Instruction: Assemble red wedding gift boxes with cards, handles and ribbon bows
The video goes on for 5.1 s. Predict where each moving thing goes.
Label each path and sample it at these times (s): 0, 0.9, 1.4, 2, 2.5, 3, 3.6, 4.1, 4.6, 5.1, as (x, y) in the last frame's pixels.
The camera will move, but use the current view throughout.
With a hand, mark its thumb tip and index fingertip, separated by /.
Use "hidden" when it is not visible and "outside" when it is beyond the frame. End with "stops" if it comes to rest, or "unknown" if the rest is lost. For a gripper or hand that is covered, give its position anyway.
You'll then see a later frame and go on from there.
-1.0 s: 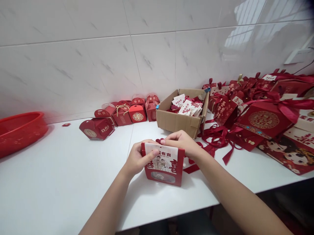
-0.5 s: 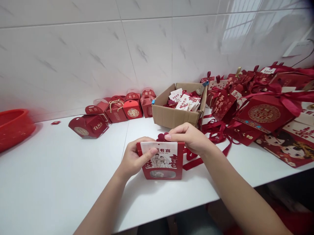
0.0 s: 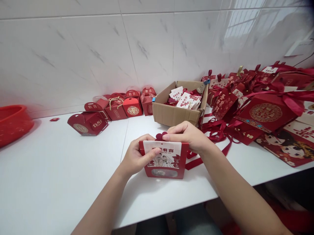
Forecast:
red gift box with white card and oval window: (164, 159) (161, 156) (160, 157) (161, 159) (159, 160) (158, 162) (158, 171) (158, 169) (157, 173) (161, 174)
dark red handle strap: (161, 136) (165, 126) (156, 133) (155, 134) (155, 135) (156, 136) (156, 144) (135, 138) (144, 147) (147, 140)
left hand: (160, 149)/(154, 150) (160, 145)/(155, 146) (158, 145)/(150, 148) (159, 146)/(153, 146) (159, 147)/(153, 146) (159, 148)/(152, 148) (139, 139)/(157, 148) (118, 141)/(126, 135) (138, 180)/(143, 167) (154, 159)/(151, 146)
right hand: (165, 139)/(166, 144) (169, 123)/(169, 130) (158, 132)/(160, 136) (157, 134)/(158, 138) (158, 136)/(161, 140) (158, 143)/(160, 146) (159, 153)/(157, 151) (157, 150)/(153, 141) (156, 149)/(153, 145) (158, 149)/(152, 146)

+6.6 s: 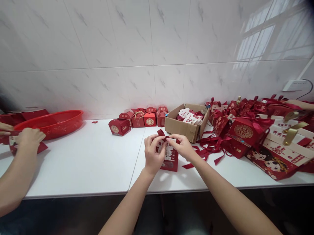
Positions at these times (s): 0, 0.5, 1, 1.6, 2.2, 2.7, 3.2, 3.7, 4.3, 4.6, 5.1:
left hand: (165, 142)/(165, 137) (164, 143)/(168, 140) (163, 139)/(166, 140) (160, 142)/(166, 142) (164, 141)/(167, 138) (158, 141)/(160, 141) (160, 142)/(162, 141) (161, 141)/(162, 138) (161, 142)/(163, 137) (161, 141)/(151, 130) (160, 142)/(158, 138)

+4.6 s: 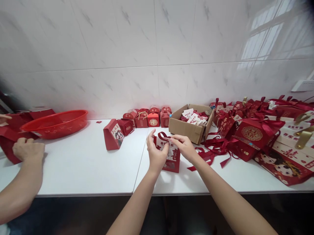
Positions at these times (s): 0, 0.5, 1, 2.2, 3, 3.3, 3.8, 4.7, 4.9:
left hand: (166, 142)/(156, 130) (165, 143)/(163, 138) (163, 142)/(164, 140) (163, 140)/(158, 139) (164, 142)/(165, 139) (164, 143)/(165, 139) (162, 143)/(165, 139) (163, 141)/(165, 139) (162, 142)/(158, 139)
right hand: (170, 139)/(167, 142) (168, 140)/(166, 140) (167, 141)/(164, 140) (166, 141)/(165, 142) (167, 140)/(165, 143) (168, 140)/(166, 143) (168, 140)/(166, 143) (164, 145)/(166, 143) (165, 143)/(166, 143)

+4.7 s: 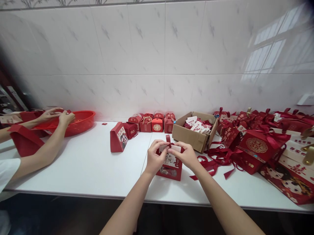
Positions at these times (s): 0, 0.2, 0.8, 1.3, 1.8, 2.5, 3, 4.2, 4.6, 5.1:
red gift box with white card and oval window: (171, 164) (170, 163) (171, 164) (171, 162) (170, 163) (171, 162) (181, 160) (275, 185) (297, 185) (269, 167)
dark red handle strap: (168, 139) (167, 140) (167, 142) (167, 140) (171, 139) (172, 140) (183, 138) (294, 165) outside (282, 146)
left hand: (168, 146)/(169, 144) (167, 147)/(163, 144) (168, 148)/(161, 141) (168, 144)/(164, 136) (173, 141)/(172, 131) (161, 136)/(154, 126) (152, 147)/(149, 142) stops
right hand: (169, 150)/(170, 148) (170, 148)/(170, 148) (171, 147)/(170, 149) (172, 147)/(171, 149) (170, 149)/(170, 148) (169, 146)/(171, 149) (181, 144)/(185, 149) (270, 201)/(293, 197) (282, 196)/outside (261, 175)/(288, 175)

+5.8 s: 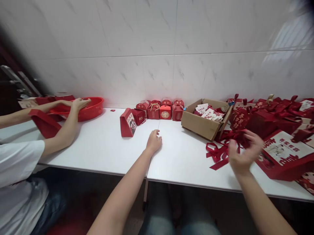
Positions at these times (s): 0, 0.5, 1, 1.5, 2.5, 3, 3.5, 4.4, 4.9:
red gift box with cartoon couple picture: (128, 123) (129, 123) (167, 124) (167, 122) (169, 120) (169, 122) (177, 129) (180, 133) (178, 134)
dark red handle strap: hidden hidden hidden hidden (188, 124) (194, 124) (196, 147) stops
left hand: (159, 138)/(159, 132) (133, 124)/(126, 122) (167, 126)/(162, 119) (168, 129)/(162, 123) (173, 131)/(175, 128) (167, 126)/(160, 118) (169, 133)/(171, 121) (178, 144)/(175, 128) (175, 143)/(174, 129)
right hand: (232, 143)/(246, 134) (179, 141)/(178, 134) (186, 133)/(182, 131) (212, 100)/(214, 100) (199, 122)/(199, 125) (197, 125)/(197, 128) (193, 129)/(193, 124) (191, 140)/(191, 144) (188, 144)/(189, 146)

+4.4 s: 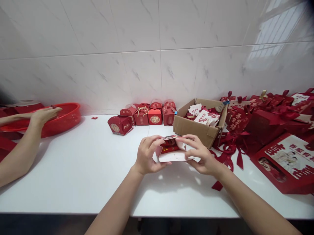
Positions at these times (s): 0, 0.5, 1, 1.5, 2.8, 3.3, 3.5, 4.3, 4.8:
red gift box with cartoon couple picture: (171, 149) (169, 151) (173, 147) (174, 155) (160, 145) (160, 145) (161, 143) stops
dark red handle strap: (194, 165) (194, 165) (194, 165) (194, 165) (194, 165) (198, 164) (195, 163) (192, 172) (191, 173)
left hand: (171, 163)/(165, 142) (165, 167)/(164, 143) (169, 157)/(169, 143) (163, 148)/(161, 140) (155, 137)/(150, 137) (156, 137)/(151, 137) (157, 137)/(151, 130) (176, 152)/(175, 160) (179, 156)/(175, 163)
right hand: (186, 157)/(187, 163) (184, 162)/(184, 166) (187, 150)/(187, 151) (188, 146)/(193, 135) (181, 148)/(185, 145) (183, 148)/(181, 146) (180, 146)/(179, 146) (179, 160)/(180, 159) (179, 160)/(178, 157)

